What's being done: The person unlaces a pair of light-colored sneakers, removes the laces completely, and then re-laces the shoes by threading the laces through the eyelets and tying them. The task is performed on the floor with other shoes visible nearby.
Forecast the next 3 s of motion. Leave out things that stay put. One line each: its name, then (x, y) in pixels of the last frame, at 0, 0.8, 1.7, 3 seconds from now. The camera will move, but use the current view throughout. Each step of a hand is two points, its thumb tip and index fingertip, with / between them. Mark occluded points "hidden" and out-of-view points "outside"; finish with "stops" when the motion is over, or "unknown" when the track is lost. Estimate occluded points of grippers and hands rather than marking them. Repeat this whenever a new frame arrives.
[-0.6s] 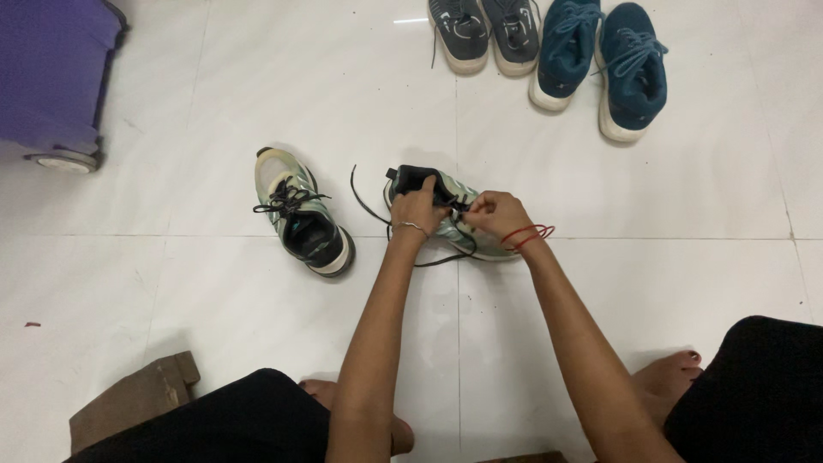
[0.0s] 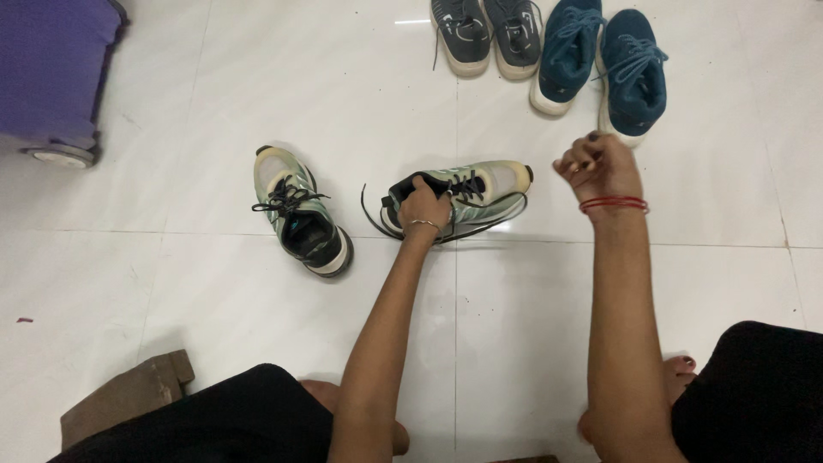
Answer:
light green and cream sneaker: (459, 198) (460, 200) (473, 211) (467, 220)
left hand: (446, 196)/(421, 188) (425, 197)/(423, 181) (449, 196)/(448, 195) (444, 195)/(449, 202)
right hand: (586, 144)/(591, 156) (509, 219)/(506, 215) (551, 164)/(552, 132) (469, 212)/(477, 214)

